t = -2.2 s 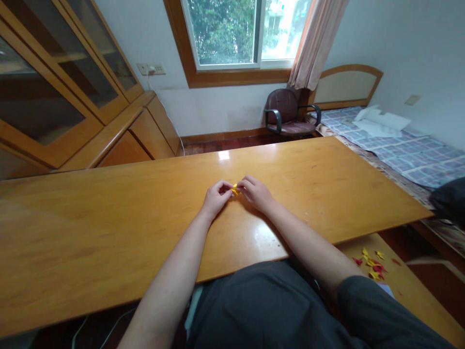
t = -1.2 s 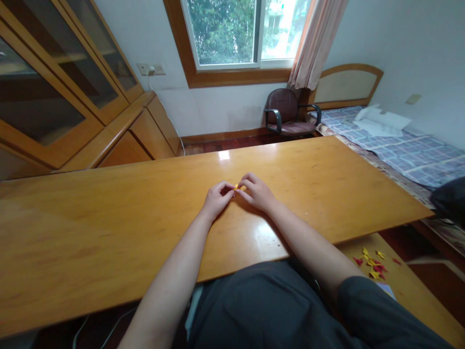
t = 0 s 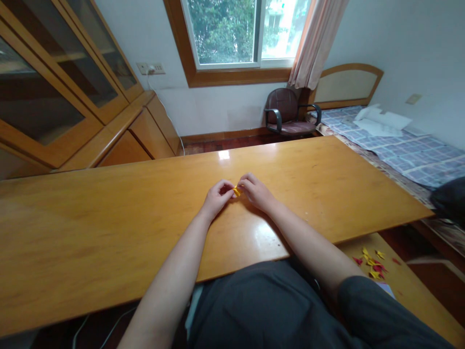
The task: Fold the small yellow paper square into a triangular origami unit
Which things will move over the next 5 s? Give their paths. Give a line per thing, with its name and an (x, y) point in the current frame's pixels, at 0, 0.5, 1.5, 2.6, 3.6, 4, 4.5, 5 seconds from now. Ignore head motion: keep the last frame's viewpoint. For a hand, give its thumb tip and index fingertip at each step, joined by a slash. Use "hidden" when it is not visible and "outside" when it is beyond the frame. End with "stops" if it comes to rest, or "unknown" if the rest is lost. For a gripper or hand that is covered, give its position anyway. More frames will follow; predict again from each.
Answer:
right hand: (240, 189)/(236, 188) (240, 190)/(237, 190) (238, 191)/(239, 191) (241, 189)/(241, 188) (243, 186)/(240, 181) (243, 184)/(241, 180) (243, 184)/(242, 183) (241, 188)/(239, 185)

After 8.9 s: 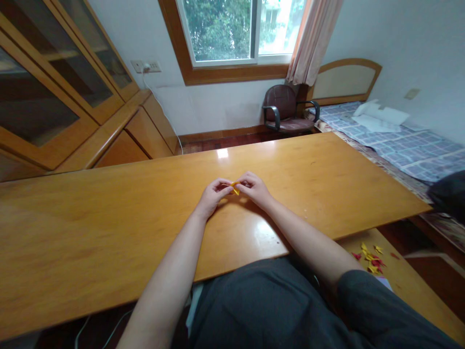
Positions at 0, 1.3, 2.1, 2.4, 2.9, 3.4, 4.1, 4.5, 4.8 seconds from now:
right hand: (236, 186)/(235, 186) (234, 191)/(234, 183) (236, 187)/(237, 180) (236, 186)/(237, 179) (236, 187)/(237, 175) (236, 185)/(239, 182) stops

